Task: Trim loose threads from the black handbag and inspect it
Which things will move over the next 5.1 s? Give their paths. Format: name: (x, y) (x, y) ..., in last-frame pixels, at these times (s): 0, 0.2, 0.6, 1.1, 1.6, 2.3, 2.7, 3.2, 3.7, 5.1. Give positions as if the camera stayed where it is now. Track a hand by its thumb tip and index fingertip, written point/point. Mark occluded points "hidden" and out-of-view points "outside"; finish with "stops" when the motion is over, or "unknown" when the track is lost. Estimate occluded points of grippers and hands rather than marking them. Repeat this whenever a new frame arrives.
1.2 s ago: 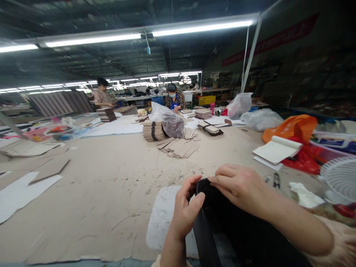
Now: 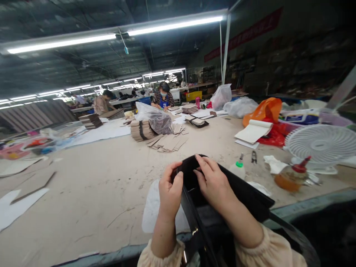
black handbag: (220, 215) (219, 208) (219, 211) (218, 208) (214, 205) (221, 209) (220, 208) stops
left hand: (182, 172)/(182, 164) (179, 171)/(180, 163) (184, 165)/(184, 162) (185, 166)/(190, 167) (181, 168)/(184, 162) (186, 168)/(189, 169) (186, 170)/(190, 171) (184, 171)/(183, 164) (183, 170)/(183, 171) (181, 165)/(179, 172)
right hand: (198, 170)/(194, 154) (197, 168)/(190, 153) (195, 166)/(189, 158) (194, 161)/(189, 159) (190, 164)/(187, 166) (193, 164)/(193, 167) (198, 166)/(193, 160) (191, 165)/(189, 168) (192, 165)/(190, 166) (194, 165)/(197, 160)

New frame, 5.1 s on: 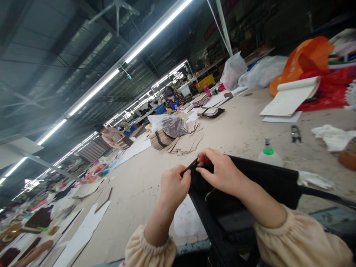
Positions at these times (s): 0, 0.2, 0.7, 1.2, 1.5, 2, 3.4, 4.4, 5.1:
left hand: (187, 171)/(188, 177) (188, 171)/(189, 177) (189, 172)/(189, 179) (190, 172)/(195, 175) (189, 173)/(194, 176) (190, 171)/(195, 174) (190, 169)/(191, 176) (193, 168)/(193, 173) (195, 165)/(195, 170)
right hand: (200, 169)/(200, 163) (200, 168)/(199, 166) (197, 168)/(197, 171) (198, 166)/(197, 168) (197, 166)/(201, 166) (202, 168)/(199, 167) (201, 166)/(197, 142) (198, 163)/(200, 141) (206, 164)/(201, 138)

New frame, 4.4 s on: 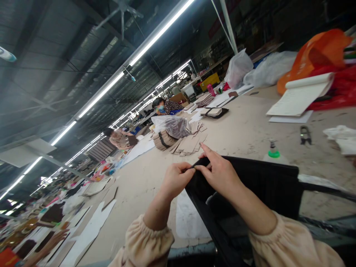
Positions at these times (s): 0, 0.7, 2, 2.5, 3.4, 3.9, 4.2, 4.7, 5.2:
black handbag: (236, 210) (238, 214) (238, 216) (238, 224) (265, 249) (244, 220) (244, 222) stops
left hand: (194, 171)/(194, 176) (195, 168)/(196, 173) (195, 165)/(190, 174) (177, 161)/(186, 173) (173, 158)/(185, 174) (188, 175)/(184, 184) (189, 178)/(183, 201) (188, 192)/(183, 209) (188, 188)/(182, 206)
right hand: (199, 166)/(200, 144) (207, 168)/(202, 141) (208, 171)/(204, 143) (219, 172)/(214, 145) (259, 185)/(240, 168) (253, 177)/(246, 164) (250, 181)/(242, 169) (247, 180)/(240, 168) (246, 179)/(239, 169)

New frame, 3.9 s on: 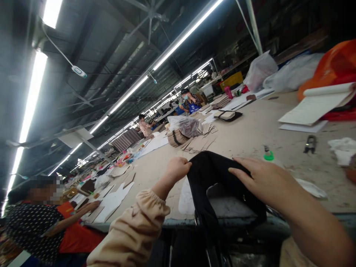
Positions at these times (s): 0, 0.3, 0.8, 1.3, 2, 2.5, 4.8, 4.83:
left hand: (190, 164)/(187, 170) (190, 164)/(185, 181) (188, 174)/(184, 185) (189, 171)/(183, 183) (200, 154)/(197, 160) (202, 154)/(200, 156) (220, 166)/(220, 167) (221, 166)/(221, 167)
right hand: (234, 167)/(233, 159) (233, 170)/(231, 163) (232, 170)/(230, 163) (231, 169)/(229, 162) (230, 168)/(226, 160) (230, 167)/(226, 158) (232, 177)/(236, 178) (232, 177)/(236, 178)

